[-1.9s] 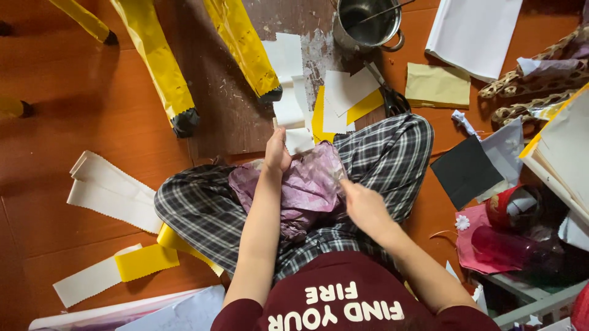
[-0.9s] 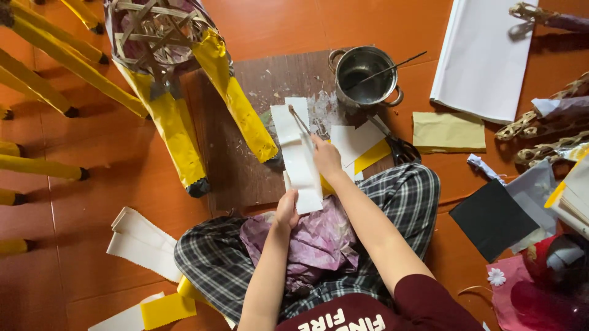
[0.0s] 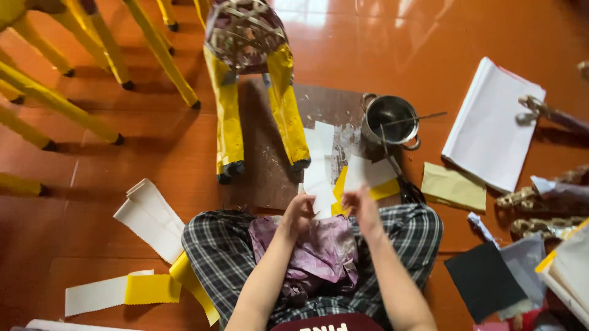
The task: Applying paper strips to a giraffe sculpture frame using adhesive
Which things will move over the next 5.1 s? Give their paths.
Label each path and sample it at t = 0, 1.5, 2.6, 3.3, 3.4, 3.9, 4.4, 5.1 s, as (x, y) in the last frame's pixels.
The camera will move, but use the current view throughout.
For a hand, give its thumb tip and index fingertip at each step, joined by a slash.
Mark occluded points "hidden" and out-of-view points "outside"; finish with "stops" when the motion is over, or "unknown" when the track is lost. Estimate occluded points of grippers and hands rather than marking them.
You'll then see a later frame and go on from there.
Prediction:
woven giraffe frame with yellow legs: (250, 74) (278, 115) (281, 104) (281, 104) (281, 104) (281, 104) (281, 104) (286, 108)
white-backed yellow paper strip: (318, 179) (288, 135) (281, 126) (286, 131) (289, 133) (286, 132) (258, 101) (256, 107)
left hand: (314, 198)/(313, 189) (225, 187)/(245, 182) (215, 116)/(209, 111) (276, 127)/(270, 121) (282, 132)/(272, 116) (271, 123)/(272, 125) (244, 102)/(249, 100) (239, 91)/(242, 93)
right hand: (366, 183)/(346, 194) (292, 137)/(294, 136) (341, 124)/(338, 128) (309, 133)/(305, 133) (313, 135)/(310, 140) (303, 126)/(303, 140) (288, 110)/(283, 109) (272, 114)/(266, 118)

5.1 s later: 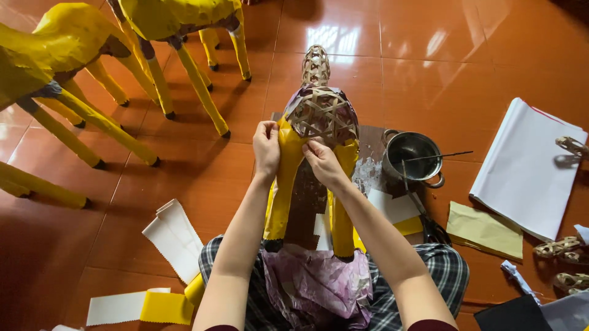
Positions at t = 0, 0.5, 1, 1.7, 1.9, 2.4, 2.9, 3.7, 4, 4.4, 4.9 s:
woven giraffe frame with yellow legs: (318, 143) (319, 141) (314, 142) (285, 139) (281, 143) (271, 140) (275, 128) stops
crumpled purple paper: (318, 285) (318, 285) (318, 285) (318, 285) (318, 285) (318, 285) (318, 285) (329, 292) (325, 288) (332, 280) (328, 279)
left hand: (275, 125)/(278, 126) (282, 132)/(285, 123) (270, 114)/(281, 126) (268, 227)/(255, 198) (263, 226)/(250, 198) (223, 226)/(232, 223) (330, 251)/(327, 255) (336, 269)/(335, 266) outside outside outside
right hand: (304, 146)/(298, 150) (306, 144)/(299, 152) (302, 147)/(294, 149) (294, 202)/(305, 170) (300, 244)/(327, 203) (296, 253)/(314, 209) (337, 258)/(334, 244) outside outside/(353, 330) (364, 329)/(358, 317) (358, 320)/(355, 315)

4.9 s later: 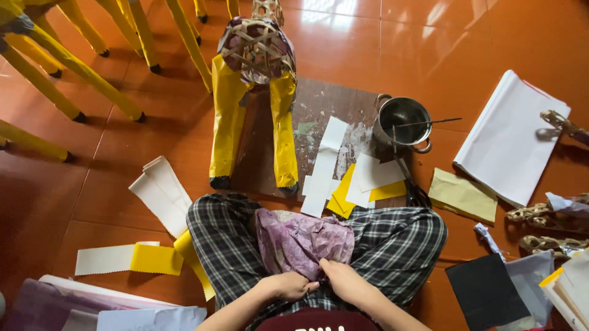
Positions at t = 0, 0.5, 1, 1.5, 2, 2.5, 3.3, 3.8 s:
thin glue brush: (395, 143) (395, 143) (398, 121) (397, 130) (389, 142) (335, 142) (333, 215) (326, 230)
white-backed yellow paper strip: (325, 165) (325, 165) (328, 150) (334, 146) (330, 157) (321, 164) (309, 150) (310, 156)
crumpled purple paper: (304, 241) (305, 248) (308, 253) stops
left hand: (314, 286)/(301, 294) (318, 229)/(312, 234) (317, 200)/(304, 186) (323, 195)/(308, 186) (318, 195)/(314, 188) (320, 200)/(316, 191) (312, 190)/(314, 188) (313, 187)/(315, 185)
right hand: (327, 276)/(325, 272) (326, 284)/(331, 284) (383, 143)/(391, 130) (407, 154)/(401, 148) (396, 166)/(388, 159) (349, 165)/(344, 153) (349, 247)/(344, 235) (344, 256)/(338, 248)

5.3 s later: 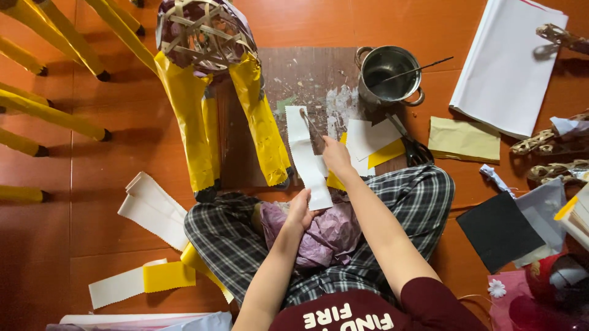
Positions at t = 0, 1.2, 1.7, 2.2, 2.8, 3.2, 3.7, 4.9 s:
woven giraffe frame with yellow legs: (212, 78) (212, 78) (212, 78) (212, 78) (161, 81) (187, 130) (234, 124) (215, 129)
thin glue brush: (313, 126) (295, 119) (380, 97) (384, 117) stops
white-backed yellow paper strip: (306, 158) (305, 155) (303, 159) (307, 149) (355, 166) (328, 164) (309, 167) (232, 151)
left hand: (308, 188)/(309, 189) (307, 186)/(308, 186) (309, 187)/(311, 186) (321, 168)/(313, 154) (236, 169)/(241, 160) (243, 225)/(262, 210) (271, 200)/(296, 198) (237, 150)/(261, 150)
right hand: (328, 146)/(322, 137) (317, 142)/(306, 130) (386, 101)/(372, 105) (340, 167)/(323, 172) (371, 174)/(365, 161) (341, 170)/(335, 159) (323, 171)/(321, 166) (242, 153)/(243, 154)

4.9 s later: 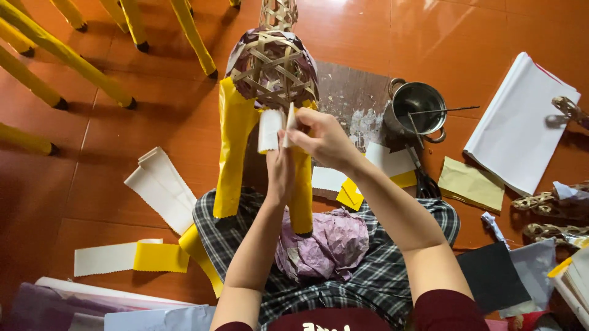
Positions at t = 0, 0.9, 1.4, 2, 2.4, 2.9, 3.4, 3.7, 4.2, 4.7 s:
woven giraffe frame with yellow legs: (270, 103) (264, 101) (251, 93) (248, 104) (249, 100) (245, 105) (241, 100) (238, 106) (242, 111) (246, 115)
white-backed yellow paper strip: (276, 129) (251, 131) (285, 108) (278, 113) (282, 110) (280, 120) (275, 114) (272, 120) (270, 119) (273, 113)
left hand: (280, 130)/(298, 136) (258, 117)/(268, 138) (292, 132)/(268, 96) (295, 135)/(291, 103) (290, 125)/(272, 93) (265, 108)/(256, 88) (256, 102)/(246, 80) (254, 108)/(242, 86) (298, 185)/(268, 158) (302, 189)/(279, 155)
right hand: (289, 131)/(289, 133) (283, 140)/(271, 136) (285, 134)/(292, 108) (293, 102)/(290, 107) (292, 92)/(280, 103) (289, 120)/(282, 111) (291, 105)/(280, 90) (283, 104)/(277, 96) (257, 123)/(283, 73) (265, 120)/(294, 68)

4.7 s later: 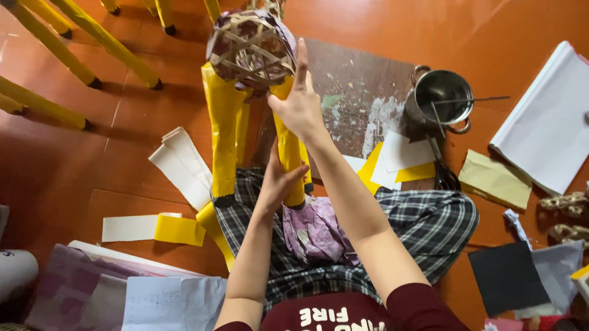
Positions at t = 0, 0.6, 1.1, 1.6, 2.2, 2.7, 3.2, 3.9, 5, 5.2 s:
woven giraffe frame with yellow legs: (252, 90) (275, 68) stops
thin glue brush: (438, 120) (438, 120) (438, 120) (438, 120) (438, 120) (438, 120) (438, 120) (424, 103) (355, 162) (350, 172)
shorter white paper strip: (354, 165) (354, 165) (364, 156) (348, 150) (347, 149) (342, 149) (338, 137) (336, 138) (340, 117) (343, 120)
small yellow and white paper piece: (371, 165) (371, 165) (371, 165) (368, 155) (369, 128) (368, 121) (420, 137) (422, 118) stops
left hand: (307, 169)/(285, 135) (330, 178)/(335, 171) (337, 160)/(339, 143) (322, 148)/(319, 147) (330, 163)/(322, 152) (320, 157)/(320, 150) (332, 163)/(329, 150) (329, 153)/(321, 147) (331, 144)/(330, 145) (330, 142)/(328, 147)
right hand: (273, 98)/(303, 43) (365, 166)/(367, 164) (353, 179)/(348, 167) (369, 171)/(377, 157) (371, 154)/(385, 137) (359, 153)/(360, 154) (415, 156)/(419, 145) (433, 118)/(430, 115) (372, 193)/(368, 184) (369, 202)/(365, 198)

